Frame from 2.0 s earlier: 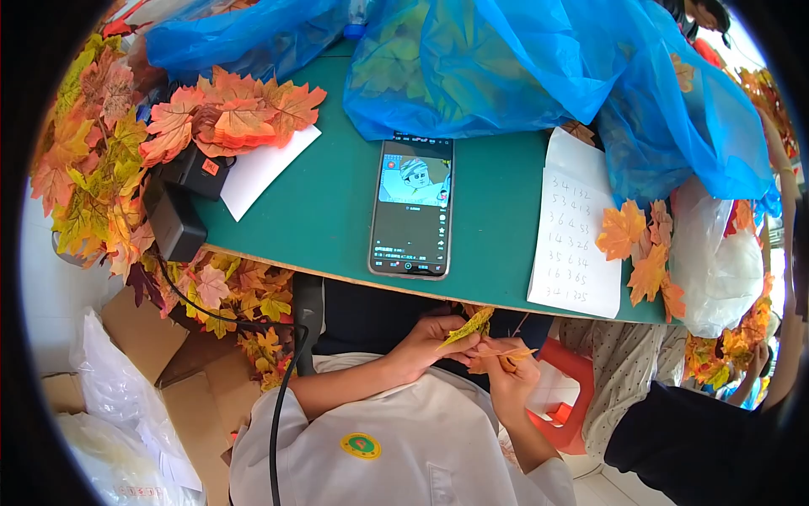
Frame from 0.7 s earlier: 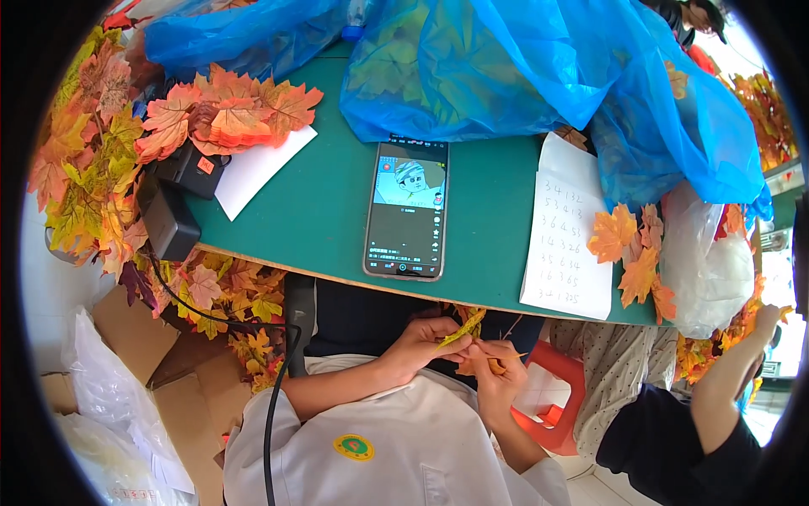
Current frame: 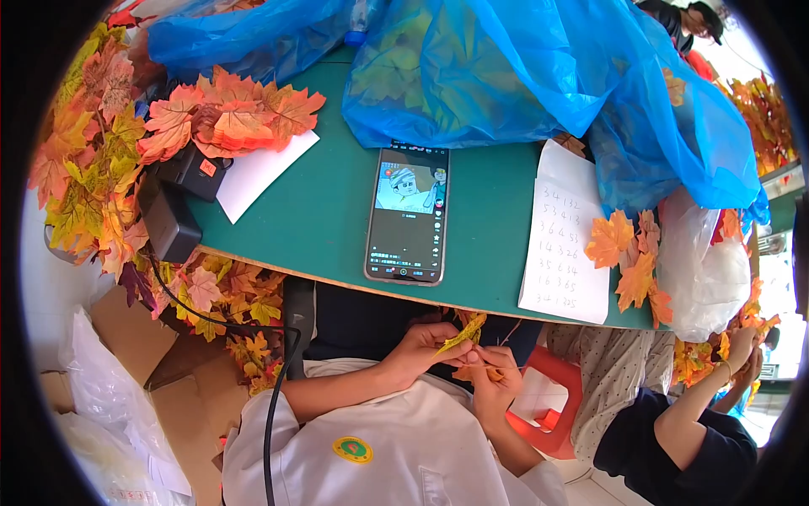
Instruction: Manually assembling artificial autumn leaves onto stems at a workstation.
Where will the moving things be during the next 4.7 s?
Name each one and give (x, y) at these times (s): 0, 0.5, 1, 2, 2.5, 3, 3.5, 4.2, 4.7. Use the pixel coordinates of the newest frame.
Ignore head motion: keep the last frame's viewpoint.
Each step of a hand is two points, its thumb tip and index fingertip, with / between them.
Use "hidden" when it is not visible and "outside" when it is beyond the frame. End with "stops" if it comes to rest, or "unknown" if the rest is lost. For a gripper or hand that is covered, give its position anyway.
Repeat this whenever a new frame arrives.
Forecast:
left hand: (466, 342)/(471, 348) (465, 342)/(471, 347) (469, 343)/(473, 347) (467, 349)/(471, 352) (462, 345)/(463, 340) (459, 348)/(461, 345) (459, 356)/(459, 356) (452, 329)/(459, 318) (456, 329)/(465, 323)
right hand: (471, 358)/(479, 349) (474, 359)/(478, 347) (476, 362)/(485, 354) (480, 357)/(488, 345) (479, 355)/(485, 348) (477, 356)/(480, 351) (469, 364)/(471, 361) (508, 347)/(499, 343) (499, 349)/(503, 341)

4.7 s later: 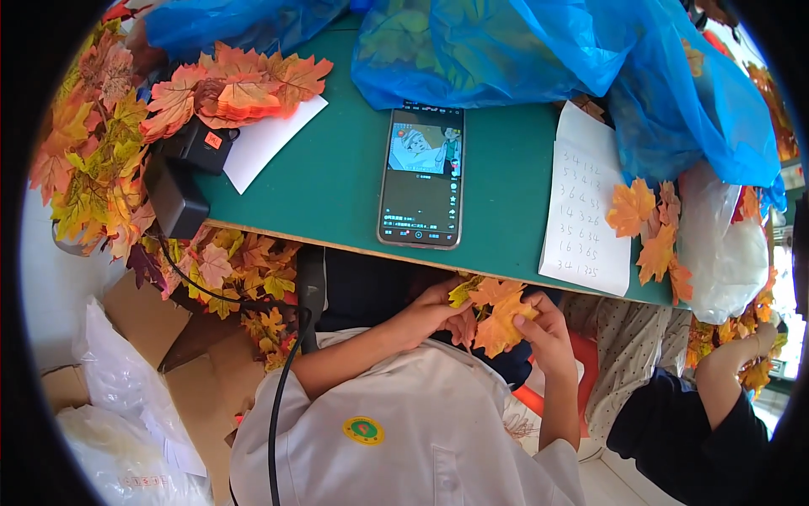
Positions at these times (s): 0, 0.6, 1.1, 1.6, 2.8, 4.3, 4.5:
brown branching stem with artificial leaves: (480, 307) (484, 315) (478, 310) (474, 300) (486, 317) (439, 304) hidden
left hand: (474, 298)/(484, 292) (479, 310)/(486, 304) (474, 302)/(477, 294) (472, 296)/(476, 291) (479, 328)/(488, 327) (442, 282)/(454, 284) unknown
right hand: (518, 319)/(522, 311) (529, 291)/(531, 287) (532, 312)/(551, 308) (481, 323)/(489, 313) (491, 335)/(491, 336) outside outside

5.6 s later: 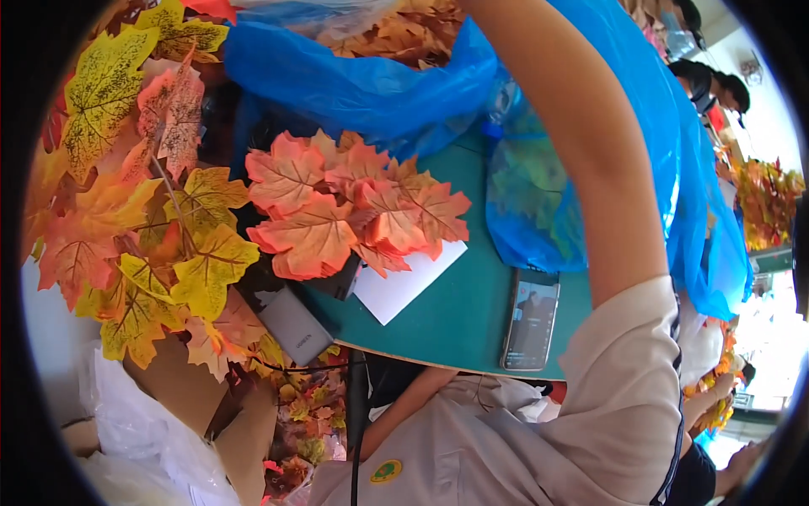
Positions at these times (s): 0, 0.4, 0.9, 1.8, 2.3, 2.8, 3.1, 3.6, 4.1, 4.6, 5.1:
brown branching stem with artificial leaves: hidden (482, 383) (487, 387) (491, 388) (491, 388) (494, 385) (503, 390) (506, 388) (506, 387) (500, 405) (503, 402)
red-orange maple leaf sprig: hidden hidden hidden (398, 186) (479, 138) (568, 410) (503, 410) (510, 403) (512, 400) (506, 396) (504, 391)
right hand: outside (413, 174)/(418, 141) (449, 223)/(442, 216) (444, 191)/(444, 183) (531, 133)/(541, 110) (548, 407)/(555, 402) (508, 398)/(518, 392) (517, 393)/(523, 386) stops

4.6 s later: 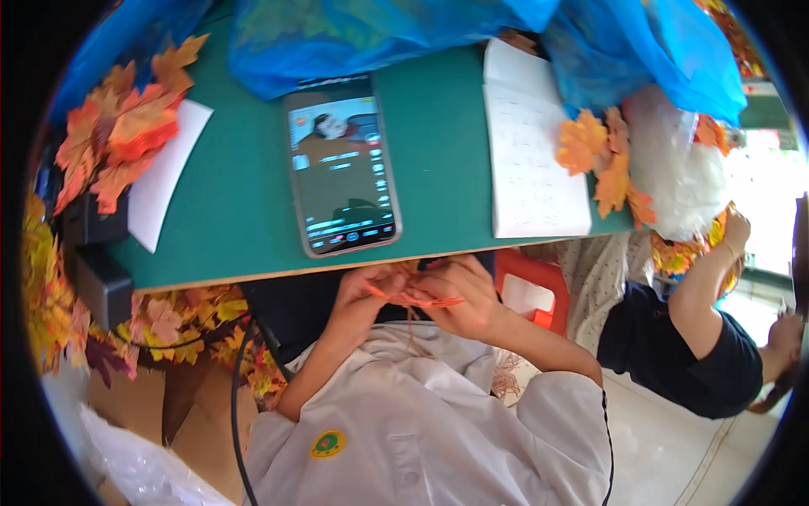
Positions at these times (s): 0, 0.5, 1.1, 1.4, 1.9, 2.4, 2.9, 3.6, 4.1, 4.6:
brown branching stem with artificial leaves: (410, 314) (413, 309) (421, 305) (420, 307) (417, 307) (431, 318) (433, 299) (416, 297) (412, 290) (403, 287)
red-orange maple leaf sprig: (415, 299) (410, 292) (410, 274) (407, 272) (413, 275) (411, 262) (412, 254) (422, 262) stops
left hand: (401, 280)/(411, 277) (408, 288)/(410, 274) (405, 279)/(411, 273) (399, 274)/(408, 266) (409, 284)/(418, 277) (428, 313)/(433, 306) (427, 280)/(427, 279) (421, 298)/(427, 299) (413, 288)/(419, 288) (393, 255)/(400, 257)
right hand: (420, 292)/(427, 282) (424, 290)/(431, 283) (428, 287)/(433, 278) (428, 282)/(428, 271) (429, 288)/(428, 277) (435, 286)/(426, 268) (476, 267)/(451, 249) (641, 220)/(633, 200) outside outside

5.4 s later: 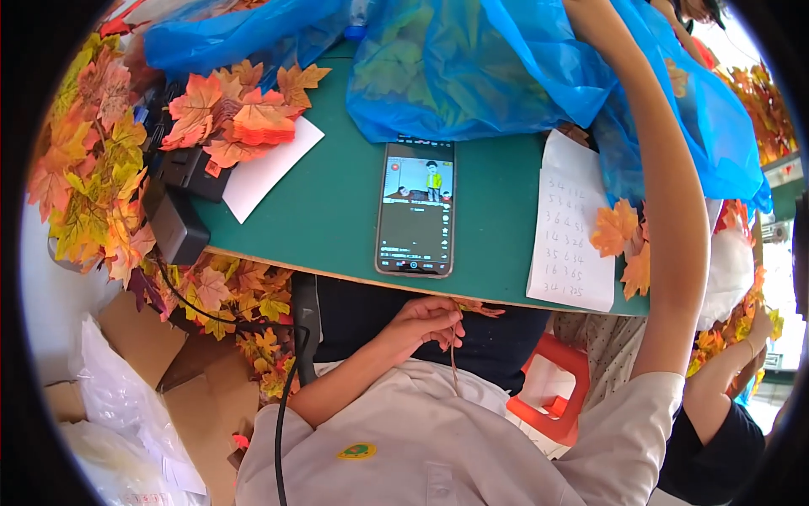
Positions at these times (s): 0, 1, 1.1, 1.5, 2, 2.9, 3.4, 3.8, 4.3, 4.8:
brown branching stem with artificial leaves: (453, 331) (453, 343) (450, 339) (453, 338) (465, 340) (489, 343) stops
red-orange maple leaf sprig: (473, 307) (467, 305) (468, 303) (470, 306) (477, 307) (504, 304) stops
yellow maple leaf sprig: hidden outside outside hidden (538, 354) (535, 338) (523, 331) (521, 333) (514, 335) (518, 328)
left hand: (455, 313)/(459, 318) (456, 324)/(462, 327) (455, 319)/(461, 323) (454, 317)/(461, 320) (462, 316)/(470, 316) (487, 318)/(491, 321) (491, 329)/(493, 328) stops

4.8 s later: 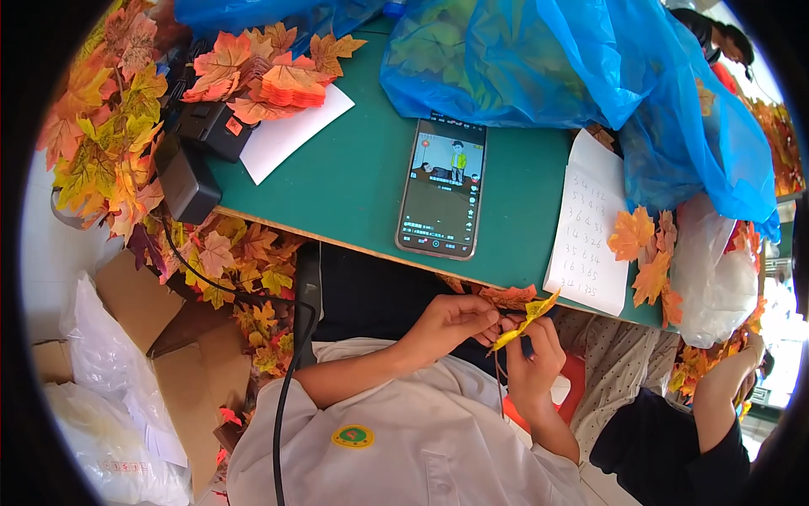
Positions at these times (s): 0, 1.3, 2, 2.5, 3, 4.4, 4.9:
brown branching stem with artificial leaves: (496, 334) (479, 343) (492, 342) (487, 340) (480, 333) (461, 316) (468, 329)
red-orange maple leaf sprig: (508, 296) hidden (486, 294) (497, 296) (508, 297) hidden hidden
yellow maple leaf sprig: (523, 323) (492, 314) (506, 317) (512, 304) (505, 328) (493, 317) (497, 317)
left hand: (493, 317)/(503, 320) (477, 338)/(487, 331) (487, 335)/(494, 343) (478, 341)/(487, 348) (474, 341)/(479, 334) (463, 321)/(483, 310) (470, 325)/(488, 315)
right hand: (514, 329)/(519, 325) (498, 331)/(502, 319) (511, 324)/(513, 304) (506, 320)/(505, 303) (634, 356)/(645, 328) outside outside

